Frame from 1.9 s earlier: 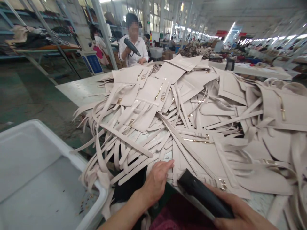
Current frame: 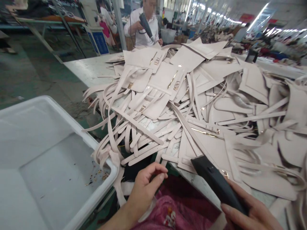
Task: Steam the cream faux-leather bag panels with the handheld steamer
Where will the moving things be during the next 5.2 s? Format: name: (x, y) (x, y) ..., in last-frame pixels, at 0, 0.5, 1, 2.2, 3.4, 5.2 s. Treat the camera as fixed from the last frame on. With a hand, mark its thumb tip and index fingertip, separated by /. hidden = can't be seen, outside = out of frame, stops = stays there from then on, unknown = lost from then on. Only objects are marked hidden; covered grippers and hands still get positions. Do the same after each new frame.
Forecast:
black handheld steamer: (217, 184) (214, 177) (254, 188) (209, 199) (253, 179) outside
cream bag panel with straps: (206, 150) (206, 150) (206, 150) (215, 185) (218, 190) hidden
left hand: (166, 175)/(170, 176) (177, 163)/(182, 155) (182, 164)/(184, 166) (186, 206)/(182, 198) (192, 189)/(193, 182) unknown
right hand: (224, 204)/(215, 176) (219, 195)/(214, 169) (260, 195)/(250, 182) (220, 219)/(204, 185) (251, 177)/(241, 170) outside

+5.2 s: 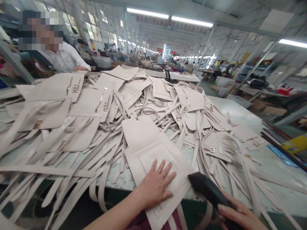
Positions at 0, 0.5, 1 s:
black handheld steamer: (211, 193) (184, 161) (181, 142)
right hand: (218, 204)/(210, 191) (180, 157)/(179, 155) (175, 138)/(177, 140)

